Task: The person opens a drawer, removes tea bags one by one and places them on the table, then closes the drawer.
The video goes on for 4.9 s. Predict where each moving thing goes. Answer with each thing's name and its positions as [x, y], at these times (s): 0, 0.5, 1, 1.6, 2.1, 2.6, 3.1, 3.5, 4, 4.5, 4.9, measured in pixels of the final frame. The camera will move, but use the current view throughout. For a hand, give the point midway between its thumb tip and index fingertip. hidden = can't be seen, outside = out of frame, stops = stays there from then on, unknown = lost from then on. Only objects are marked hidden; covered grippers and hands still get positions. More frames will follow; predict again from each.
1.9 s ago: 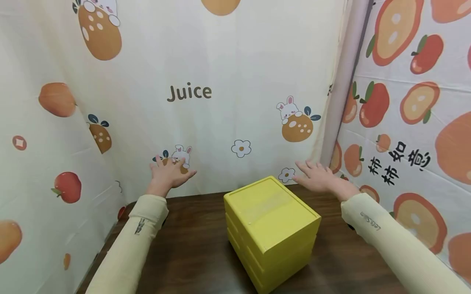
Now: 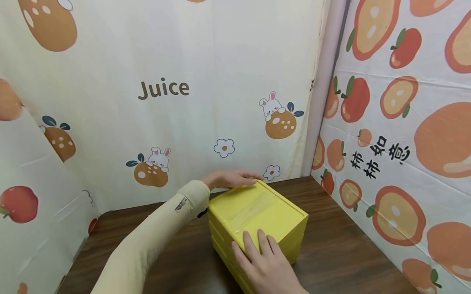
yellow drawer cabinet: [257, 229] [247, 228] [243, 223] [233, 215] [226, 211] [218, 205] [217, 199] [215, 195] [215, 193] stops
yellow drawer with white handle: hidden hidden hidden [206, 223] [211, 225] [215, 224] [217, 219] [215, 217] [215, 215] [215, 213] [214, 211]
left hand: [261, 182] [243, 185] [219, 187] [203, 189] [195, 194] [189, 202] [188, 200] [188, 197] [187, 196] stops
right hand: [239, 254] [255, 257] [268, 236] [266, 210] [252, 196] [243, 187] [239, 181] [238, 178] [235, 176] stops

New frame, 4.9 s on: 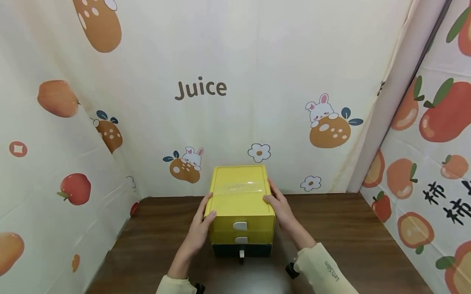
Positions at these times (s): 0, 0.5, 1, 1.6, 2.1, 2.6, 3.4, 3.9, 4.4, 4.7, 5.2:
yellow drawer with white handle: [241, 225] [240, 223] [243, 223] [243, 224] [243, 231] [244, 239] stops
green and black tea bag: hidden hidden hidden hidden hidden [258, 218] [258, 218] hidden hidden hidden [250, 232]
right hand: [266, 187] [272, 195] [243, 234] [243, 233] [243, 253] [244, 270] [234, 243] [245, 219] [243, 223] [241, 228] [248, 234]

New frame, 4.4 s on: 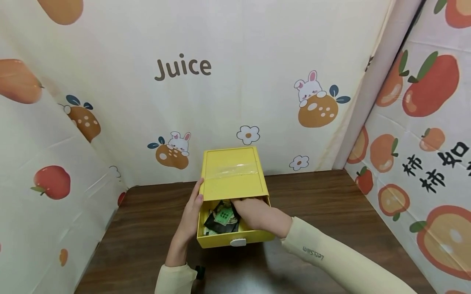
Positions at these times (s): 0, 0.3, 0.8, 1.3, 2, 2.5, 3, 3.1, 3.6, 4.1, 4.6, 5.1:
green and black tea bag: hidden hidden [243, 216] [266, 205] [288, 169] [278, 184] [274, 196] [274, 197] [274, 196] [277, 197] stops
right hand: [235, 207] [234, 212] [241, 218] [264, 208] [285, 169] [279, 187] [274, 198] [274, 200] [270, 199] [279, 186] [277, 172] [242, 208]

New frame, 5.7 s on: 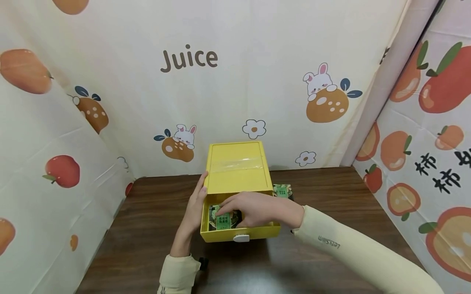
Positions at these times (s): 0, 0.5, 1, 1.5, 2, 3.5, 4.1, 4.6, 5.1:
green and black tea bag: [224, 218] [224, 217] [225, 216] [226, 215] [230, 218] [305, 187] [298, 188] stops
right hand: [226, 226] [221, 223] [228, 224] [224, 211] [226, 215] [305, 187] [302, 189] [303, 192] [304, 194]

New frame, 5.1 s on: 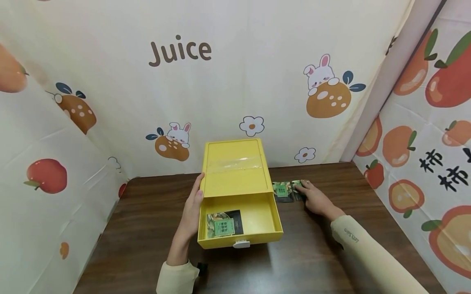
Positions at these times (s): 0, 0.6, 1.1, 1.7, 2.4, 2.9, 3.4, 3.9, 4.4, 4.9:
green and black tea bag: [224, 224] [224, 224] [224, 224] [224, 224] [224, 224] [221, 226] [217, 224] [225, 221] [236, 223] [268, 211]
right hand: [304, 192] [304, 193] [310, 189] [304, 179] [255, 204] [230, 228] [227, 230] [229, 223] [236, 225] [274, 209]

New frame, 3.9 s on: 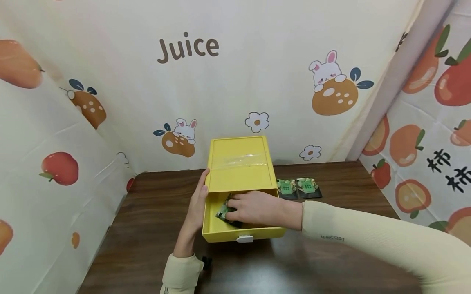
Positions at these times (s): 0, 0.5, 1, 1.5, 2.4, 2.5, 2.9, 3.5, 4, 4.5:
green and black tea bag: [229, 215] [239, 217] [271, 206] [331, 199] [328, 183] [328, 184] [330, 186] stops
left hand: [207, 178] [206, 178] [206, 177] [206, 176] [209, 178] [208, 179] [208, 179] [211, 187] stops
right hand: [233, 218] [240, 220] [277, 205] [330, 201] [332, 181] [331, 183] [331, 186] [335, 191] stops

